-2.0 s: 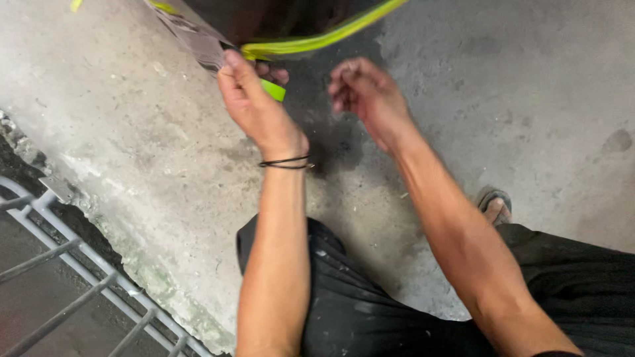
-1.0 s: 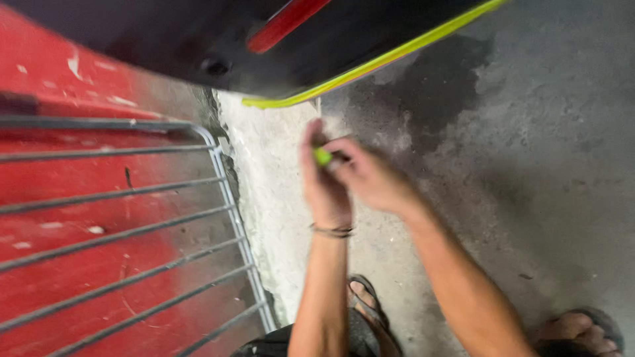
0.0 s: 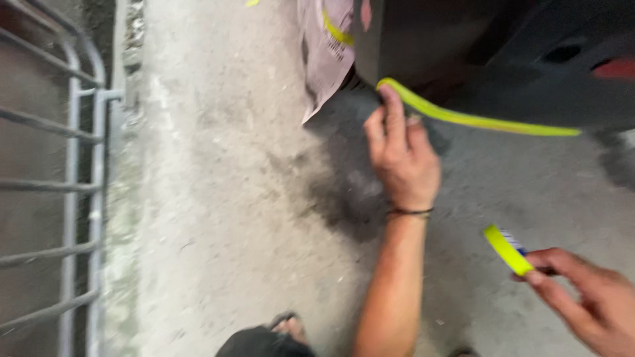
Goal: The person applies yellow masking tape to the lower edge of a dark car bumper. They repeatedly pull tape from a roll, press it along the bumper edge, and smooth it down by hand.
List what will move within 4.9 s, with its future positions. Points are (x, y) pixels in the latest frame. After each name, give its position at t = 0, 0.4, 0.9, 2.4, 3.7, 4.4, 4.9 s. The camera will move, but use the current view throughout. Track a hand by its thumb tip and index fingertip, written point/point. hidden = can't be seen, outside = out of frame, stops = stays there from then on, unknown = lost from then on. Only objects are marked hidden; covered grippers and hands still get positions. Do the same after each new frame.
roll of yellow masking tape: (509, 250) (526, 204) (617, 224) (542, 212) (461, 184) (485, 183) (525, 225)
left hand: (410, 113)/(387, 78) (509, 188)/(519, 171) (600, 246)/(599, 234) (522, 205)/(522, 195) (438, 164)/(437, 163) (388, 91)/(385, 98) (356, 91)/(337, 86)
right hand: (524, 276)/(512, 259) (516, 246)/(514, 229) (576, 261)/(590, 244) (520, 240)/(526, 229) (454, 224)/(458, 207) (466, 214)/(474, 210) (507, 262)/(518, 262)

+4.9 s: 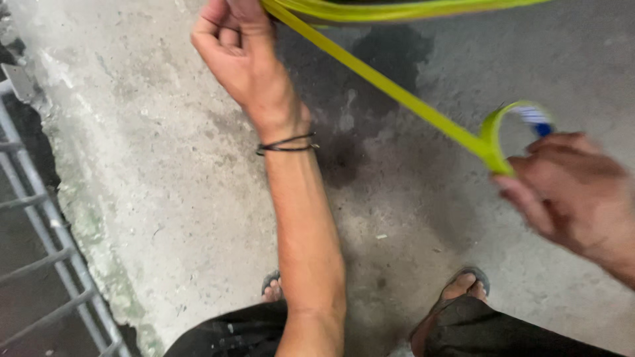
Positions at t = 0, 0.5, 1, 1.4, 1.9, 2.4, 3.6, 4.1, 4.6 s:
roll of yellow masking tape: (518, 139) (588, 46) (575, 36) outside outside (483, 30) (426, 143) (452, 142) (442, 142)
left hand: (246, 8)/(232, 4) (199, 6)/(210, 11) (292, 25)/(308, 61) (381, 6)/(377, 51) outside/(443, 35) outside/(462, 25) (229, 17)/(261, 33) outside/(320, 9) (411, 75)/(374, 29)
right hand: (496, 190)/(509, 186) (543, 85)/(551, 82) (555, 36)/(559, 30) (524, 10)/(525, 20) (512, 1)/(517, 24) (490, 32)/(486, 47) (429, 150)/(429, 144) (459, 152)/(457, 170) (490, 170)/(494, 168)

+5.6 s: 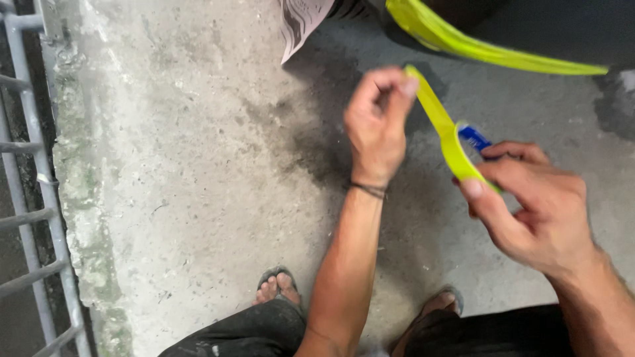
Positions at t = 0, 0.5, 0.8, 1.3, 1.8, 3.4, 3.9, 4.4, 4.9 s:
roll of yellow masking tape: (468, 159) (481, 117) (476, 133) (562, 134) hidden hidden (508, 163) (475, 166) (431, 168)
left hand: (413, 84)/(412, 87) (409, 40)/(411, 43) (405, 32)/(401, 54) (355, 28)/(354, 62) (351, 26)/(349, 74) (506, 76)/(485, 97) (539, 111)/(539, 113) (440, 45)/(440, 36) (531, 35)/outside
right hand: (468, 177)/(464, 173) (463, 132)/(465, 140) (460, 172)/(473, 183) (541, 155)/(546, 166) (522, 133)/(525, 146) unknown

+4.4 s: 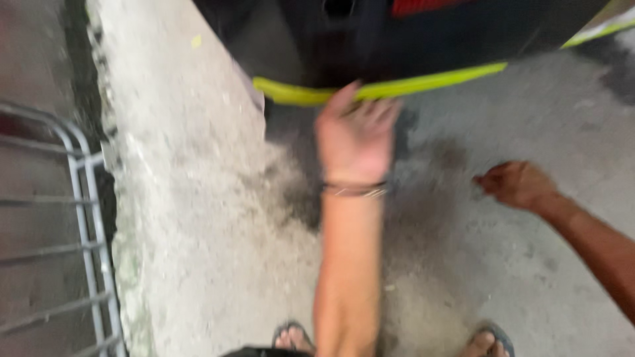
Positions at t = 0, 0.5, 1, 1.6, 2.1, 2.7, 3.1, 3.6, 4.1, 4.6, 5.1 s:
roll of yellow masking tape: (478, 181) (432, 194) (420, 183) (392, 157) (449, 122) (401, 206) (393, 221) (393, 205) (424, 206) (433, 212) (423, 219)
left hand: (353, 93)/(365, 84) (348, 78)/(266, 47) (504, 49)/(434, 18) (400, 191)/(382, 173) (455, 160)/(456, 135) (405, 231)/(414, 217) (392, 238)/(399, 240) (403, 227)/(405, 227) (436, 249)/(438, 221) (436, 244)/(436, 208) (427, 251)/(430, 222)
right hand: (474, 184)/(471, 178) (433, 196)/(435, 198) (427, 219)/(417, 207) (410, 184)/(402, 178) (512, 163)/(520, 115) (421, 234)/(423, 210) (411, 247)/(412, 227) (421, 237)/(423, 223) (451, 217)/(455, 204) (467, 196)/(467, 185) (469, 194)/(468, 184)

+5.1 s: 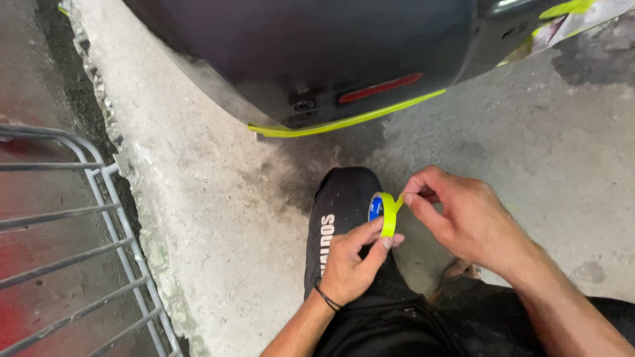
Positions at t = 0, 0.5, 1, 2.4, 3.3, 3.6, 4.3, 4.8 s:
roll of yellow masking tape: (383, 216) (382, 217) (357, 223) (347, 286) stops
short strip of yellow tape: (400, 201) (403, 193) (415, 204) (436, 213) (389, 115) (378, 102) (370, 91) (370, 94)
left hand: (387, 239)/(390, 216) (382, 236)/(388, 218) (366, 245)/(370, 231) (411, 197)/(413, 186) (362, 123)/(356, 122) (351, 113)/(341, 113) (347, 102)/(336, 108) (346, 108)/(337, 109)
right hand: (410, 203)/(411, 193) (415, 185)/(413, 183) (449, 194)/(446, 186) (439, 178)/(418, 152) (397, 120)/(405, 105) (404, 98)/(415, 96) (396, 84)/(409, 87) (395, 86)/(410, 92)

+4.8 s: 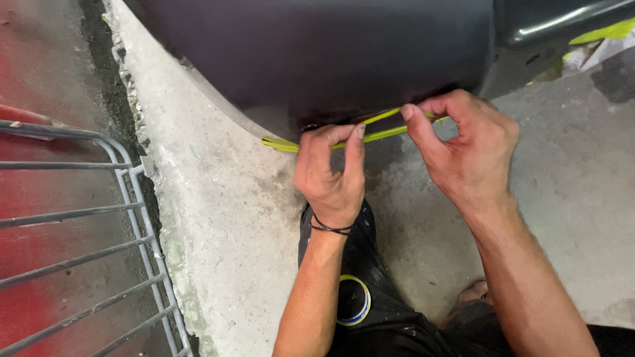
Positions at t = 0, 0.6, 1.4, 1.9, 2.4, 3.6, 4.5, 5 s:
short strip of yellow tape: (383, 115) (384, 116) (387, 111) (384, 109) (387, 111) (363, 97) (380, 100) (373, 97)
left hand: (358, 129)/(347, 129) (364, 138)/(353, 129) (362, 124)/(355, 124) (358, 119)/(342, 133) (365, 150)/(368, 113) (338, 149)/(345, 99) (359, 144)/(382, 96) (353, 143)/(375, 93)
right hand: (410, 106)/(425, 113) (415, 105)/(428, 106) (414, 103)/(427, 105) (409, 104)/(425, 103) (420, 111)/(432, 111) (392, 96)/(411, 101) (422, 111)/(442, 103) (416, 96)/(426, 91)

